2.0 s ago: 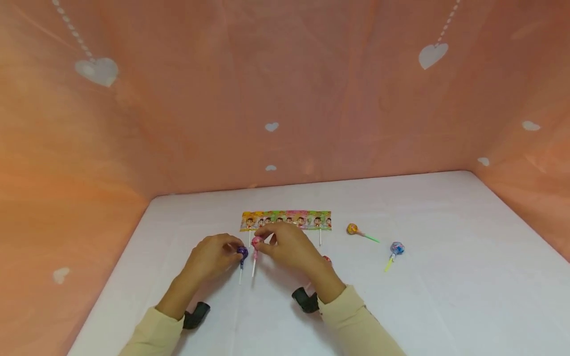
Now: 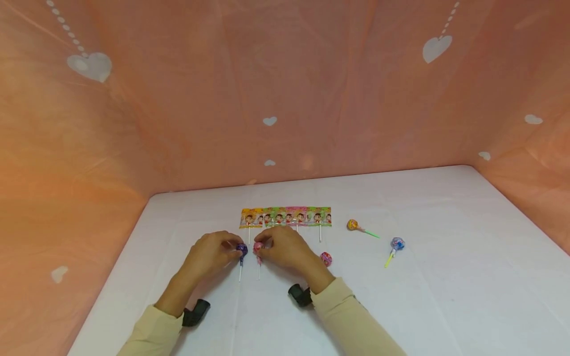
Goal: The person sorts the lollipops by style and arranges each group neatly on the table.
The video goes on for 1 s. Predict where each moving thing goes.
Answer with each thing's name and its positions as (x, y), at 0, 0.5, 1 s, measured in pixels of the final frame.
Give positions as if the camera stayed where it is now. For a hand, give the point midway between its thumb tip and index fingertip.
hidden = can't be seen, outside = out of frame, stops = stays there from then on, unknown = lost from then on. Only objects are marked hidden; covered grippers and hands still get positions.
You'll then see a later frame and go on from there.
right hand: (253, 248) (262, 241) (291, 242)

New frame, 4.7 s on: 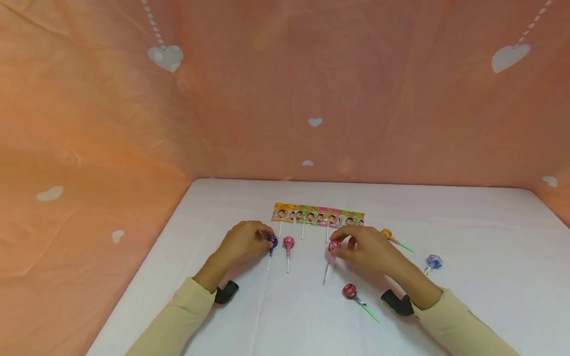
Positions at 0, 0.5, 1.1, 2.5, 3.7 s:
pink lollipop with white stick: (333, 251) (322, 249) (312, 249) (305, 249) (305, 248)
right hand: (329, 248) (318, 247) (307, 246) (301, 246) (309, 238)

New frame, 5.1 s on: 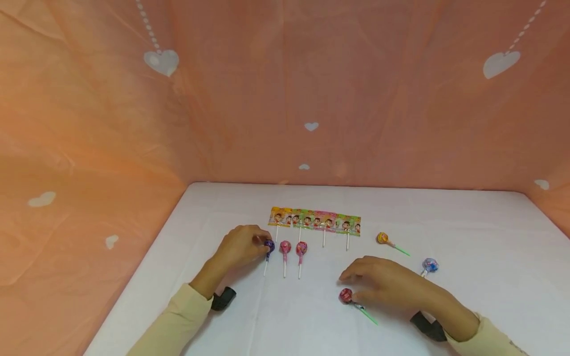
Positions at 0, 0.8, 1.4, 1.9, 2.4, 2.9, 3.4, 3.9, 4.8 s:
red lollipop with green stick: (349, 299) (348, 297) (348, 290) (347, 279) (346, 276) (344, 271) (351, 257) (351, 256) (344, 261)
right hand: (342, 292) (342, 296) (342, 290) (341, 279) (341, 274) (338, 268) (346, 255) (347, 253) (341, 258)

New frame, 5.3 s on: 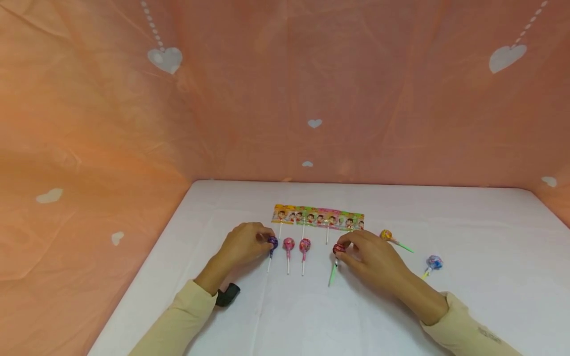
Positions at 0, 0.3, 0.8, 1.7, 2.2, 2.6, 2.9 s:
red lollipop with green stick: (338, 255) (334, 253) (329, 253) (323, 252) stops
right hand: (334, 252) (330, 250) (326, 250) (318, 250) stops

